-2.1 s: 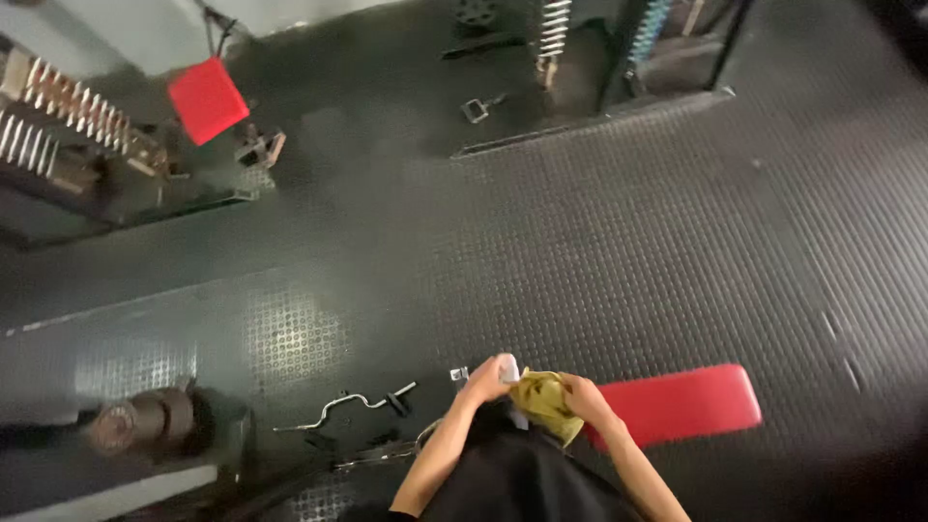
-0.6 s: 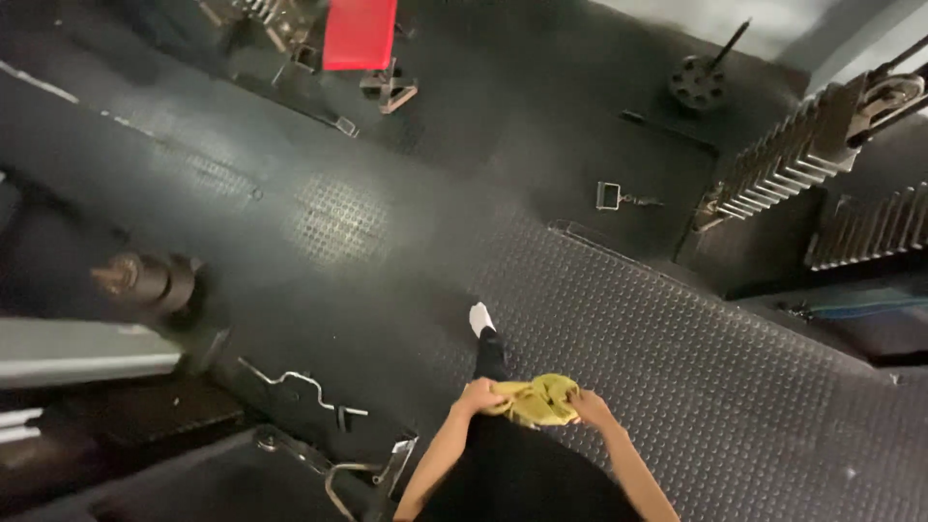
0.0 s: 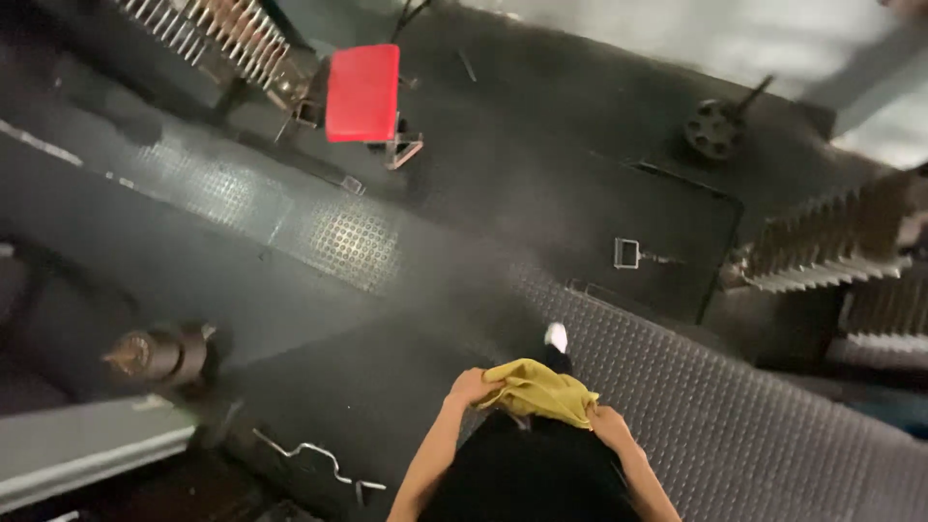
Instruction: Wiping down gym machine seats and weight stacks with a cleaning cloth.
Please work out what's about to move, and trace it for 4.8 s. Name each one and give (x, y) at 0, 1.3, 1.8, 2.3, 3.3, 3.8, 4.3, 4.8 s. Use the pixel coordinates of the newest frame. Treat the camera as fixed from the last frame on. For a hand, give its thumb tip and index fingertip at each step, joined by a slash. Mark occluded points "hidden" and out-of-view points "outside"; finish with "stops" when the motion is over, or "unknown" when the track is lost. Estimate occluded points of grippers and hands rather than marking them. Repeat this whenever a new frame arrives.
yellow cleaning cloth: (539, 391) (466, 122) (431, 76) (382, 3) (369, 70) (352, 81) (338, 97) (344, 90)
left hand: (505, 385)/(491, 383) (424, 126)/(419, 141) (408, 104)/(408, 124) (373, 35)/(371, 50) (379, 78)/(362, 79) (358, 90)/(343, 91) (335, 101)/(324, 112) (340, 96)/(329, 108)
right hand: (589, 403)/(591, 422) (504, 113)/(514, 127) (457, 31)/(471, 45) outside (376, 71)/(363, 66) (355, 83)/(345, 84) (335, 93)/(327, 92) (339, 87)/(329, 83)

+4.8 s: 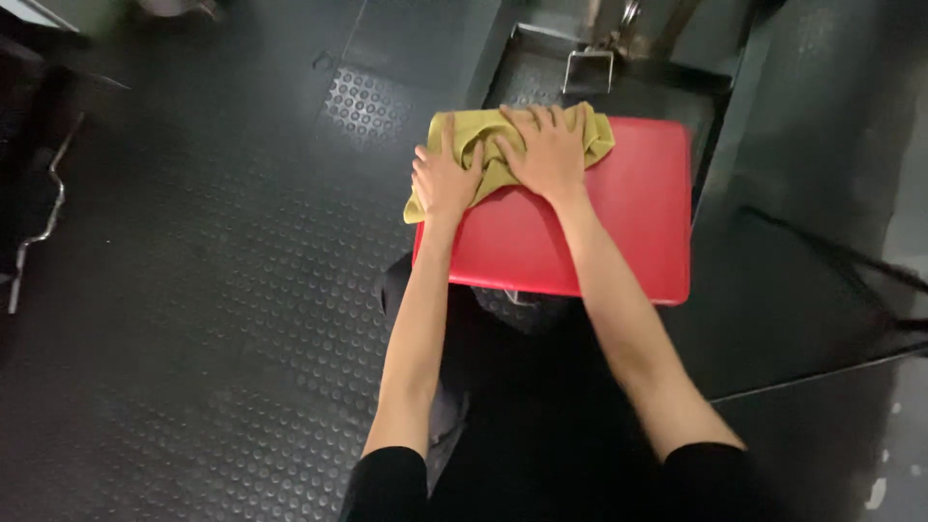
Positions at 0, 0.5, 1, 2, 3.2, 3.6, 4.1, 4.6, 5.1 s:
yellow cleaning cloth: (502, 151) (497, 159) (497, 150) (499, 243) (637, 262) (639, 137) (640, 184) (592, 243) (514, 230)
left hand: (483, 145)/(448, 121) (473, 161)/(438, 128) (473, 157)/(437, 123) (479, 274)/(431, 238) (476, 228)/(452, 188) (477, 230)/(454, 194) (467, 231)/(443, 198) (461, 225)/(445, 195) (452, 222)/(443, 193)
right hand: (496, 140)/(502, 109) (493, 146)/(502, 114) (496, 140)/(501, 110) (496, 285)/(496, 250) (582, 262)/(606, 215) (613, 111)/(632, 124) (629, 206)/(635, 157) (557, 270)/(562, 227) (482, 257)/(476, 232)

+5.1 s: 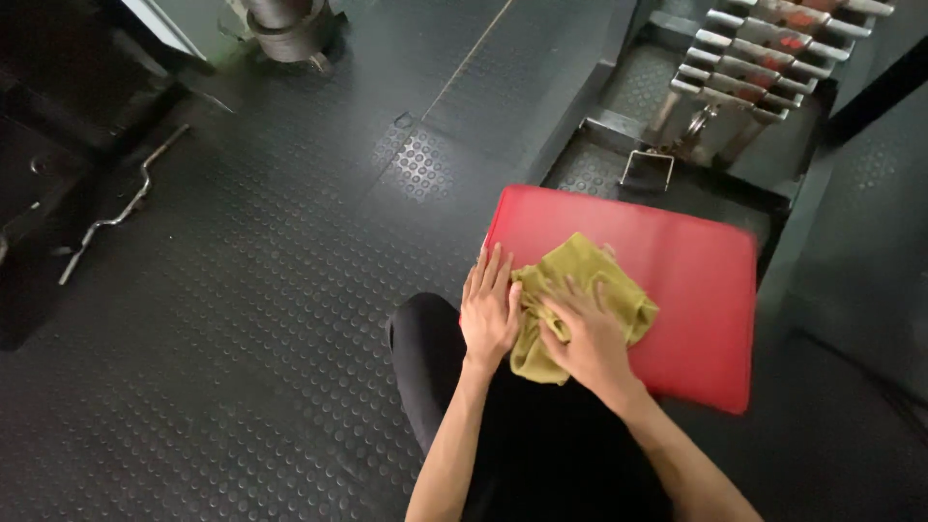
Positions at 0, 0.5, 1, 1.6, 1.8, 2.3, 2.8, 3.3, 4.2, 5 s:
yellow cleaning cloth: (577, 302) (678, 306) (576, 298) (588, 313) (594, 324) (684, 321) (549, 216) (584, 214) (680, 270) (690, 271)
right hand: (540, 322)/(539, 296) (630, 310)/(629, 274) (538, 326)/(535, 293) (526, 345)/(530, 307) (554, 373)/(542, 328) (623, 334)/(643, 284) (495, 238)/(499, 187) (565, 198)/(578, 202) (632, 279)/(660, 229) (698, 281)/(718, 234)

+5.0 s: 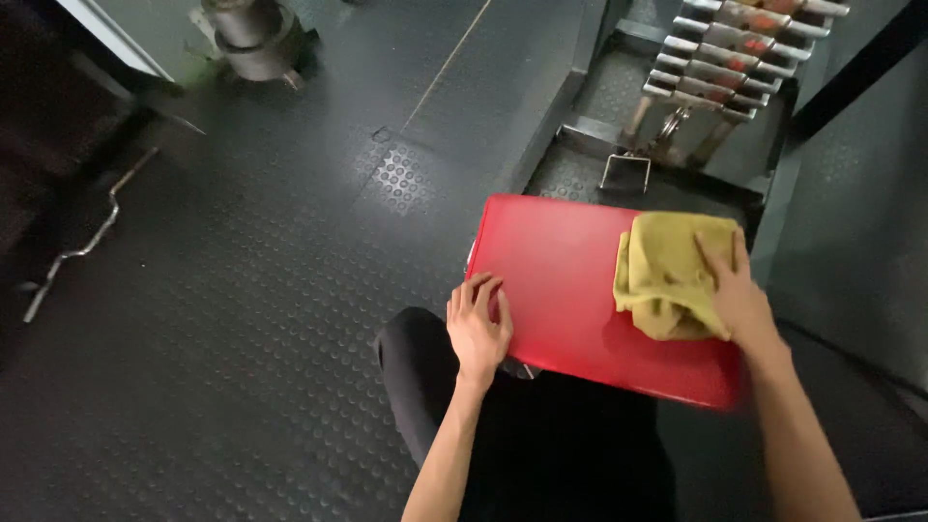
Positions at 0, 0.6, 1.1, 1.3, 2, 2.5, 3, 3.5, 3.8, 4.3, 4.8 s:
yellow cleaning cloth: (676, 273) (693, 292) (690, 337) (652, 276) (690, 332) (635, 330) (469, 254) (413, 166) (463, 159) (461, 166) (499, 243)
red padded gym stool: (606, 296) (606, 296) (606, 296) (606, 296) (599, 293) (533, 321) (422, 318) (431, 273) (454, 238) (441, 233) (453, 262)
left hand: (502, 297)/(499, 281) (506, 298)/(504, 282) (508, 294)/(511, 286) (511, 296)/(516, 288) (506, 275)/(470, 270) (424, 362)/(431, 379) (383, 426)/(384, 423) (479, 360)/(446, 383) (509, 311)/(470, 318) (386, 257)/(372, 270) (410, 314)/(410, 329)
right hand: (684, 282)/(700, 234) (699, 331)/(738, 276) (648, 349)/(668, 300) (596, 282)/(594, 232) (678, 352)/(723, 324) (655, 348)/(660, 323) (490, 253)/(476, 226) (438, 144)/(429, 142) (481, 162)/(489, 162) (478, 177)/(489, 181) (524, 253)/(531, 237)

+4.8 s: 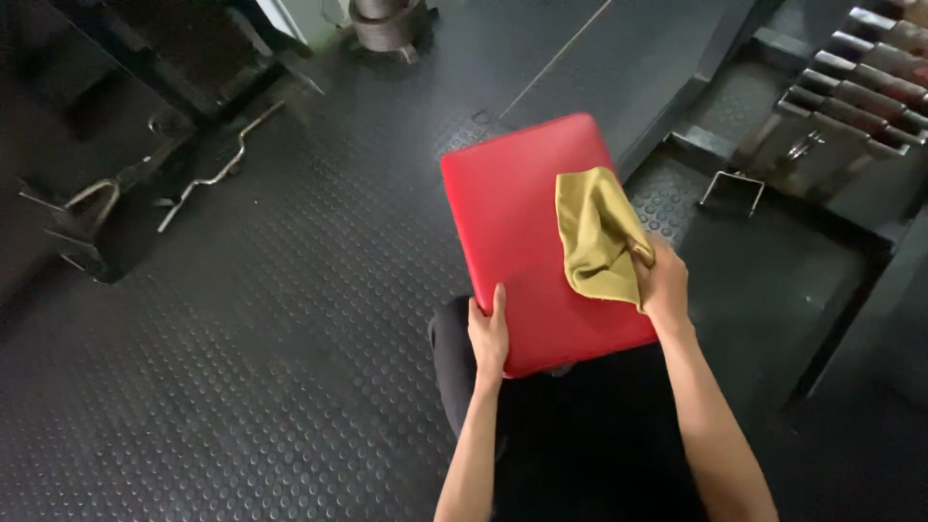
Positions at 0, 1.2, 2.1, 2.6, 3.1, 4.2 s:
yellow cleaning cloth: (602, 236) (571, 342) (831, 484) hidden hidden outside
red padded gym stool: (551, 246) (526, 305) (759, 370) outside outside outside
left hand: (503, 286)/(496, 301) (467, 344)/(460, 340) (627, 408)/(601, 355) outside/(871, 490) outside outside
right hand: (628, 250)/(636, 236) (568, 347)/(586, 312) (793, 450)/(854, 423) unknown

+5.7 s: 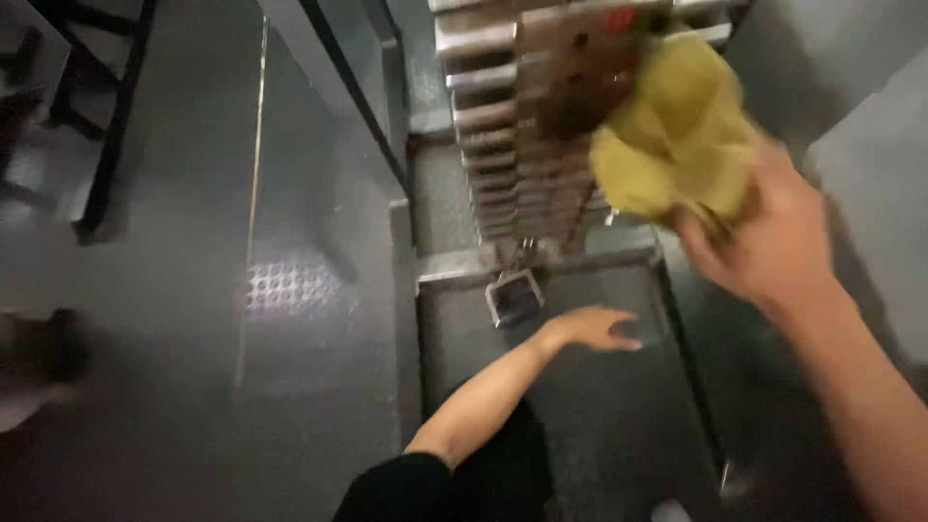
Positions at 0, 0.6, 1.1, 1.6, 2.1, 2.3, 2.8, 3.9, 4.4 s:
yellow cleaning cloth: (676, 138) (607, 44) (590, 85) (549, 236) (491, 168) (521, 231) (602, 60) (567, 232) (557, 221)
left hand: (634, 348)/(634, 319) (544, 335)/(544, 314) (452, 242)/(442, 238) (480, 263)/(469, 257) (426, 192)/(432, 184) (479, 205)/(475, 171) (501, 196)/(506, 178) (556, 217)/(531, 180) (526, 191)/(504, 183)
right hand: (686, 208)/(698, 153) (542, 57)/(548, 28) (556, 100)/(520, 86) (542, 264)/(535, 250) (511, 210)/(487, 201) (527, 264)/(508, 253) (589, 101)/(568, 68) (600, 152)/(532, 184) (597, 192)/(590, 181)

